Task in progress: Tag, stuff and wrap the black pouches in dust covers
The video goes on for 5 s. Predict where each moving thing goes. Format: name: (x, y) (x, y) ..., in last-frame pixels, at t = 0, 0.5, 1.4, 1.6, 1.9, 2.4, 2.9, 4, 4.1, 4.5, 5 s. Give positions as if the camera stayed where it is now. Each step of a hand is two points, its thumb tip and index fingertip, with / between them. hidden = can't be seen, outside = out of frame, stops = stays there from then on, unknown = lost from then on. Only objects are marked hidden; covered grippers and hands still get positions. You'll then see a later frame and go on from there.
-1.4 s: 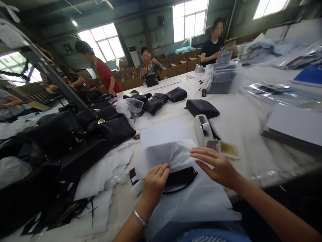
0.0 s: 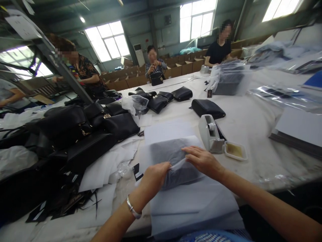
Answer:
black zip pouch: (175, 163) (175, 162) (174, 158) stops
left hand: (168, 170)/(173, 170) (164, 160)/(162, 162) (178, 172)/(182, 166) (179, 172)/(180, 162) (179, 174)/(180, 162) (177, 173)/(179, 162) stops
right hand: (188, 159)/(184, 160) (186, 158)/(184, 157) (185, 156)/(183, 154) (189, 151)/(186, 149) (219, 137)/(218, 134) (223, 141)/(221, 141) (219, 155)/(218, 156) (208, 128)/(209, 127) (216, 131)/(217, 133) (220, 137)/(219, 137) (221, 151)/(221, 152)

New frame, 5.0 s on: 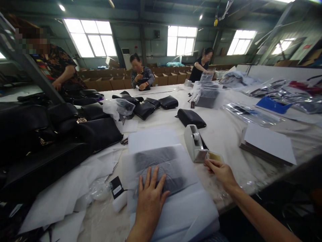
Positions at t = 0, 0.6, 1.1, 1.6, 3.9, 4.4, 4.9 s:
black zip pouch: (159, 171) (155, 173) (156, 173) (158, 171) (224, 119) stops
large translucent white wrapping sheet: (160, 170) (155, 172) (156, 171) (159, 169) (223, 117) stops
black zip pouch with gold charm: (191, 119) (191, 119) (191, 119) (191, 119) (191, 118) (181, 112) (162, 129)
left hand: (163, 189)/(166, 175) (146, 175)/(142, 158) (146, 176)/(143, 161) (150, 181)/(150, 167) unknown
right hand: (205, 162)/(205, 162) (158, 173)/(163, 173) (150, 157)/(156, 148) (169, 195)/(156, 180) (199, 114)/(200, 113) (185, 106)/(186, 106) (172, 124)/(165, 116)

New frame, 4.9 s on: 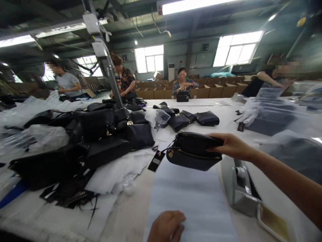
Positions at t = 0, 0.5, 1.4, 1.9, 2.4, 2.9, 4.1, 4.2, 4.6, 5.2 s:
black zip pouch with gold charm: (195, 151) (187, 194) (190, 192) (189, 189) (189, 188) (189, 187) (191, 187) (190, 186) (191, 187) (191, 189)
small white tissue piece: hidden hidden hidden hidden hidden hidden (109, 176) (107, 182) (176, 238) (189, 226)
left hand: (176, 225)/(183, 218) (162, 199)/(164, 189) (164, 223)/(164, 198) (140, 206)/(146, 194) (109, 190)/(110, 179) (174, 237)/(170, 210) (97, 189)/(100, 178) (93, 193)/(95, 181) (155, 212)/(159, 205) (174, 223)/(171, 212)
right hand: (208, 150)/(201, 138) (198, 191)/(189, 173) (166, 205)/(161, 203) (172, 209)/(170, 205) (175, 209)/(169, 206) (169, 213)/(168, 206) (174, 219)/(173, 204) (178, 221)/(178, 203) (190, 236)/(185, 220) (195, 223)/(191, 218)

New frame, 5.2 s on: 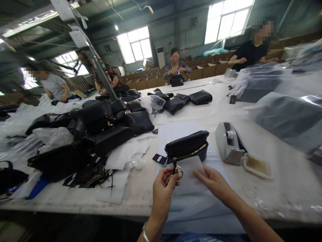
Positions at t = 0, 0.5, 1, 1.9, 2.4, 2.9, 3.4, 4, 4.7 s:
small white tissue piece: (189, 175) (177, 177) (175, 179) (172, 176) (170, 172) (172, 172) (173, 172) (171, 178) (171, 178)
left hand: (176, 174)/(174, 170) (177, 176)/(174, 171) (164, 173)/(160, 166) (174, 173)/(175, 173) (170, 173)/(174, 168) (171, 179)/(169, 164) (168, 184)/(168, 168) (175, 177)/(173, 169) (177, 176)/(172, 170)
right hand: (193, 172)/(190, 172) (183, 171)/(177, 171) (180, 168)/(175, 171) (177, 172)/(175, 171) (173, 173)/(179, 180) (172, 171)/(176, 181) (171, 173)/(177, 182) (176, 170)/(181, 183) (236, 145)/(235, 146)

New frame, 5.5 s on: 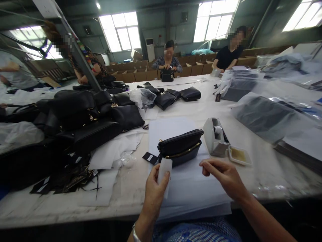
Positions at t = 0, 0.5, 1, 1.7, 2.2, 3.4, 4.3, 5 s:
left hand: (168, 171)/(165, 165) (167, 173)/(165, 166) (169, 173)/(165, 165) (168, 173)/(161, 163) (170, 184)/(168, 180) (169, 182)/(165, 179) (167, 185)/(166, 177) (169, 183)/(155, 167)
right hand: (203, 166)/(201, 168) (171, 167)/(173, 175) (170, 167)/(166, 172) (167, 171)/(166, 177) (169, 170)/(166, 173) (219, 154)/(220, 155) (171, 182)/(168, 188) (168, 177)/(163, 172)

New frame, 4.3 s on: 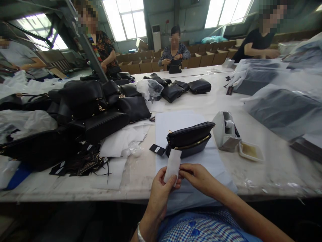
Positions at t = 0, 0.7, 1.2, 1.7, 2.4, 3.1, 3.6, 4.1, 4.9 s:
black zip pouch with gold charm: (189, 139) (189, 138) (189, 138) (190, 139) (190, 138) (187, 134) (191, 144) (191, 149) (188, 147)
small white tissue piece: (173, 166) (172, 166) (171, 164) (172, 164) (173, 159) (168, 156) (159, 159) stops
large translucent white wrapping sheet: (192, 165) (192, 165) (192, 165) (194, 174) (197, 172) (194, 171) (195, 179) (191, 179) (191, 179)
left hand: (177, 174)/(175, 168) (179, 173)/(164, 157) (177, 172)/(164, 158) (176, 165)/(168, 154) (176, 182)/(178, 173) (188, 204)/(193, 196) (206, 220)/(212, 214) (173, 172)/(173, 161) (183, 158)/(187, 143)
right hand: (180, 172)/(176, 177) (177, 167)/(172, 162) (188, 182)/(185, 170) (198, 226)/(195, 225) (197, 133)/(190, 113) (202, 138)/(187, 129) (205, 154)/(189, 147) (203, 164)/(192, 159) (217, 165)/(209, 152)

